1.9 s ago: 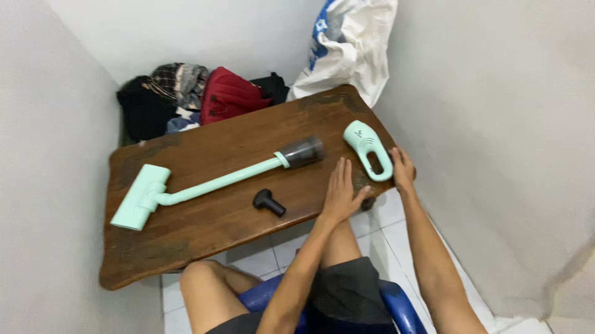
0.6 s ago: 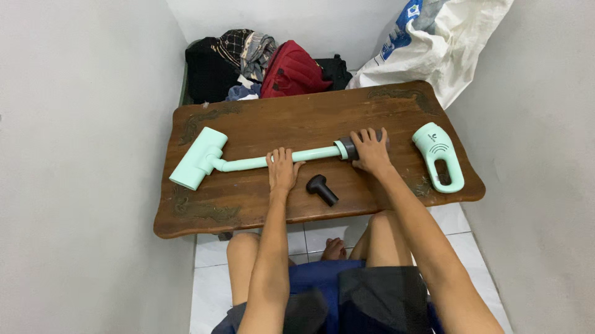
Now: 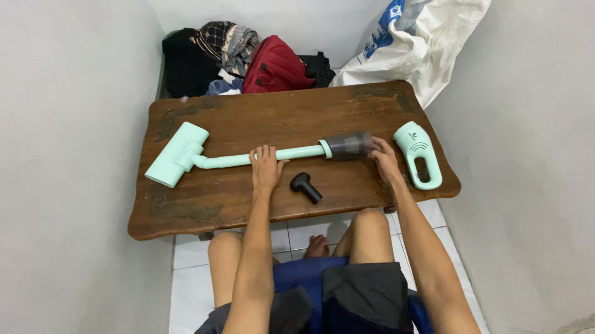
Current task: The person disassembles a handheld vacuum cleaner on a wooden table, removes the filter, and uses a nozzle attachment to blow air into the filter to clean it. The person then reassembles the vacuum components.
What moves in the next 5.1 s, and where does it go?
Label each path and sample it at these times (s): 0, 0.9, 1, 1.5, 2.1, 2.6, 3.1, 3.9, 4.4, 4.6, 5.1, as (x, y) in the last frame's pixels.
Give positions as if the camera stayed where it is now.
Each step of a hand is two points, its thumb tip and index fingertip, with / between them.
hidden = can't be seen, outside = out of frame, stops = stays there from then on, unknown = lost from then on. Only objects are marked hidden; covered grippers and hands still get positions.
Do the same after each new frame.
pleated cone filter with black rim: (363, 143) (392, 134) (391, 127) (318, 135) (289, 198) (281, 208) (283, 193) (296, 190) (269, 194) (304, 177) (275, 203)
left hand: (291, 157)/(276, 146) (292, 155)/(275, 140) (293, 156)/(274, 136) (274, 161)/(261, 145) (290, 207)/(288, 187) (280, 191)/(277, 191) (291, 202)/(282, 182) (274, 192)/(274, 172) (239, 184)/(275, 173) (234, 181)/(274, 171) (211, 181)/(230, 171)
right hand: (364, 149)/(366, 127) (390, 121)/(406, 121) (389, 116)/(405, 114) (327, 141)/(328, 135) (295, 212)/(294, 200) (284, 232)/(291, 199) (293, 215)/(309, 185) (304, 188)/(305, 166) (267, 200)/(269, 176) (291, 189)/(297, 174) (271, 208)/(261, 186)

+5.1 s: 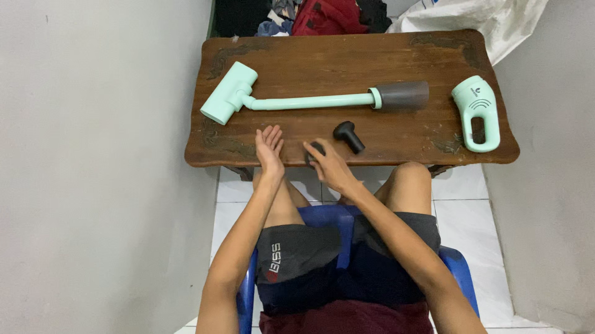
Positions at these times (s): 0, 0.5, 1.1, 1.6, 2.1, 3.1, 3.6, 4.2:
pleated cone filter with black rim: (315, 152) (318, 149) (316, 148) (312, 141) (311, 129) (326, 106) (351, 102) (312, 133)
left hand: (255, 125)/(272, 119) (260, 126)/(275, 121) (258, 126)/(273, 120) (261, 124)/(276, 119) (263, 124)/(275, 117) (264, 124)/(274, 117) (328, 155)/(308, 129) (289, 123)/(283, 127)
right hand: (310, 157)/(304, 134) (315, 152)/(306, 129) (313, 147)/(301, 123) (310, 140)/(302, 114) (307, 135)/(306, 108) (320, 115)/(338, 81) (344, 110)/(367, 78) (306, 141)/(306, 111)

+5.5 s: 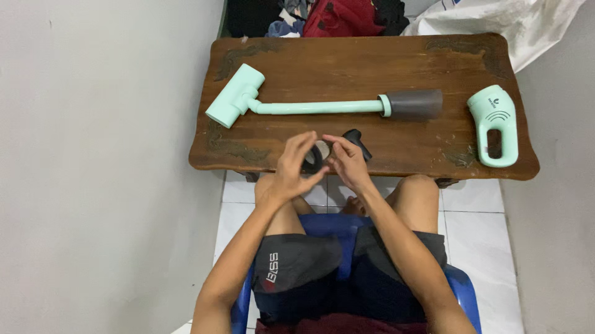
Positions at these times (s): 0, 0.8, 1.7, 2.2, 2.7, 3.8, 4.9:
pleated cone filter with black rim: (316, 155) (311, 144) (331, 157) (309, 145) (304, 147) (296, 144) (303, 148)
black nozzle attachment: (356, 142) (356, 142) (356, 142) (356, 142) (356, 142) (322, 146) (327, 153)
left hand: (326, 169)/(314, 136) (309, 153)/(301, 128) (329, 175)/(323, 160) (286, 138)/(305, 136) (309, 151)/(301, 138) (309, 158)/(291, 128) (312, 163)/(298, 132)
right hand: (332, 138)/(320, 131) (314, 157)/(320, 141) (348, 138)/(328, 128) (317, 159)/(308, 156) (317, 148)/(312, 145) (321, 155)/(332, 143) (324, 159)/(333, 147)

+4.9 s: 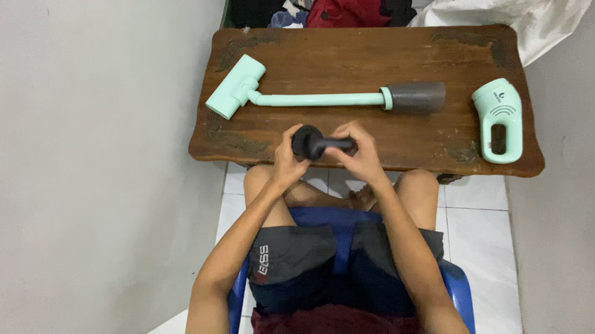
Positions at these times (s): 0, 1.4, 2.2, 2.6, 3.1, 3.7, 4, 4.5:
black nozzle attachment: (326, 146) (330, 133) (331, 132) (323, 133) (331, 112) (368, 103) (295, 184) (373, 114)
left hand: (312, 156)/(299, 125) (291, 126)/(300, 123) (297, 131)/(300, 125) (293, 131)/(309, 129) (292, 144)/(301, 115) (285, 156)/(303, 117) (279, 146)/(305, 120) (292, 142)/(305, 120)
right hand: (325, 152)/(333, 141) (331, 141)/(341, 132) (333, 139)/(347, 134) (318, 145)/(334, 132) (333, 127)/(345, 108) (359, 126)/(371, 106) (311, 205)/(309, 186) (373, 123)/(384, 108)

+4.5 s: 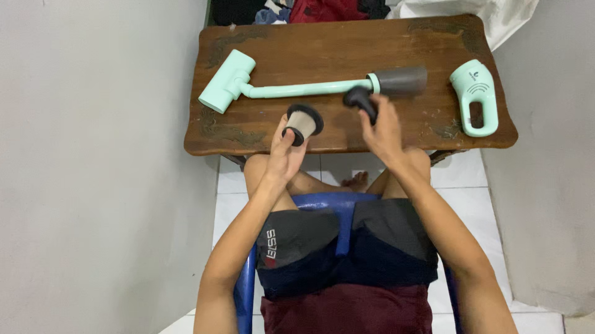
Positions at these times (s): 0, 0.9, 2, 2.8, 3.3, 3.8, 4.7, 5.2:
pleated cone filter with black rim: (302, 124) (312, 137) (316, 138) (317, 140) (315, 139) (314, 138) (320, 145) (321, 145)
black nozzle attachment: (361, 101) (349, 117) stops
left hand: (287, 131)/(297, 111) (310, 138)/(303, 129) (315, 143)/(306, 129) (322, 149)/(306, 131) (316, 144)/(306, 130) (315, 142)/(304, 129) (312, 142)/(315, 135) (311, 142)/(316, 136)
right hand: (361, 110)/(370, 96) (328, 143)/(329, 133) (331, 146)/(332, 139) (332, 147)/(333, 145) (333, 146)/(335, 143) (345, 136)/(344, 141) (331, 153)/(334, 146) (336, 151)/(336, 143)

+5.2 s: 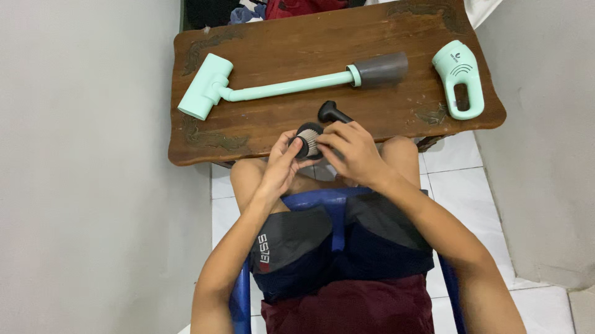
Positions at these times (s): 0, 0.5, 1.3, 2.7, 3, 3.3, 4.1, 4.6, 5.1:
pleated cone filter with black rim: (309, 141) (310, 141) (309, 142) (306, 139) (299, 134) (293, 133) (292, 136) (301, 137) (294, 137)
black nozzle attachment: (332, 112) (332, 112) (332, 112) (338, 118) (340, 127) (332, 131) (320, 130) (322, 155) (322, 139)
left hand: (297, 139)/(303, 133) (298, 138)/(304, 133) (296, 140)/(305, 136) (293, 145)/(297, 124) (291, 142)/(289, 119) (285, 140)/(283, 119) (282, 141)/(287, 125) (292, 147)/(291, 128) (291, 142)/(295, 128)
right hand: (321, 148)/(320, 139) (335, 140)/(341, 137) (313, 160)/(314, 155) (342, 131)/(348, 115) (345, 143)/(350, 122) (335, 150)/(340, 125) (333, 147)/(331, 124) (339, 166)/(334, 141) (342, 158)/(332, 138)

